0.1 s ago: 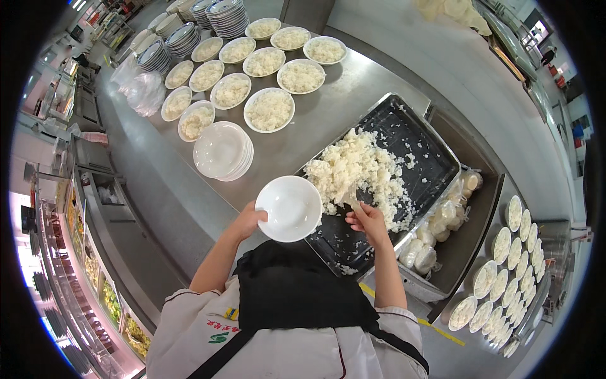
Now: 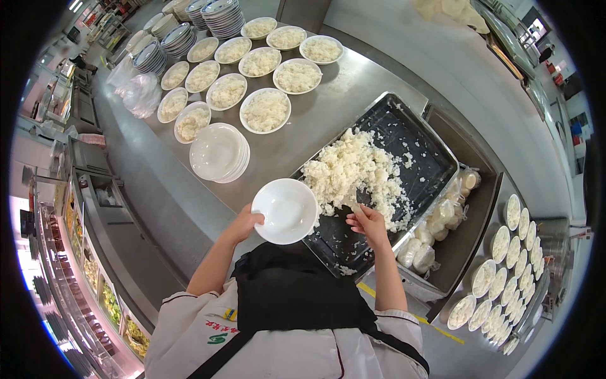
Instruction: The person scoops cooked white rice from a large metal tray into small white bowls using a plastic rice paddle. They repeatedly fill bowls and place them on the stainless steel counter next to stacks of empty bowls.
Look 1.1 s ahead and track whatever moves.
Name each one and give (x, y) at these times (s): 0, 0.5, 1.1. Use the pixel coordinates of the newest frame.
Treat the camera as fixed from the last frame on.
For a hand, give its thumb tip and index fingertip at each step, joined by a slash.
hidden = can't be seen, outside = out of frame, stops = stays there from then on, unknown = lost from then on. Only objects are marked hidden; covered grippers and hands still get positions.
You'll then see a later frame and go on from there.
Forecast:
small white bowl: (285, 210) (286, 198) (317, 210)
plastic rice paddle: (350, 197) (354, 192) (398, 212)
left hand: (262, 221)/(271, 207) (264, 214)/(271, 200) (288, 200)/(304, 203)
right hand: (356, 207)/(353, 203) (359, 212)/(359, 200) (397, 248)/(401, 234)

